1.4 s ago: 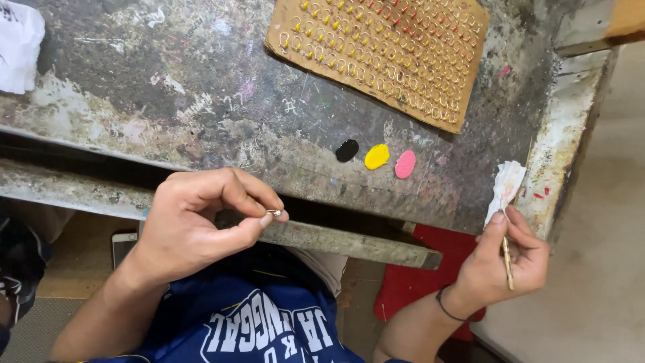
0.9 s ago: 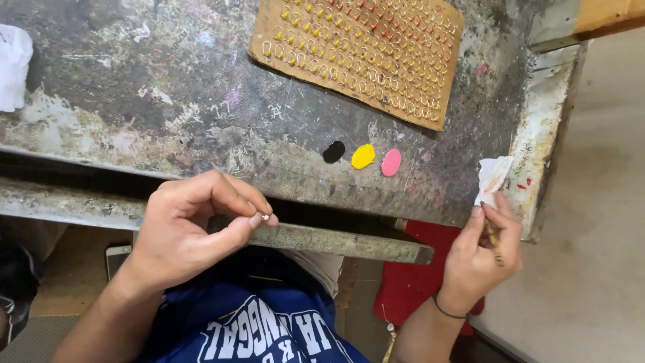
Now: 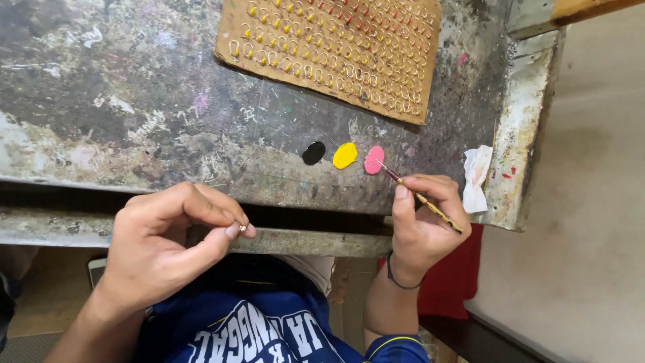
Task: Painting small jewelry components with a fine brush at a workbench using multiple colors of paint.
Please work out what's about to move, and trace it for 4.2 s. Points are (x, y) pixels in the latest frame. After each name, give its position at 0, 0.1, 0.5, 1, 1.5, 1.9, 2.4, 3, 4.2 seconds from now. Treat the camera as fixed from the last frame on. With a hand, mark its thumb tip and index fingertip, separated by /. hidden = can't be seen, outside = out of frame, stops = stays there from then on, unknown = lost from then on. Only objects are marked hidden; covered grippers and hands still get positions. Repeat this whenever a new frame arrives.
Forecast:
fine paintbrush with yellowish handle: (423, 200) (424, 201) (419, 200) (416, 201) (436, 244) (311, 248) (307, 249) stops
right hand: (404, 183)/(407, 184) (405, 184)/(407, 186) (399, 185)/(402, 187) (398, 186)/(401, 187) (416, 224)/(424, 222) (287, 238)/(300, 238) (277, 240)/(290, 240) stops

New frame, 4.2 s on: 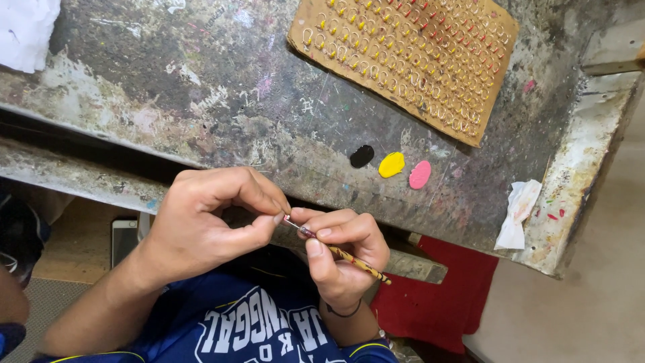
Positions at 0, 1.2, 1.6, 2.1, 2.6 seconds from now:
fine paintbrush with yellowish handle: (340, 252) (340, 250) (391, 270) (519, 247) (535, 279)
right hand: (313, 237)/(324, 239) (314, 235)/(325, 237) (369, 241)/(390, 246) (518, 217)/(523, 225) (529, 245)/(534, 250)

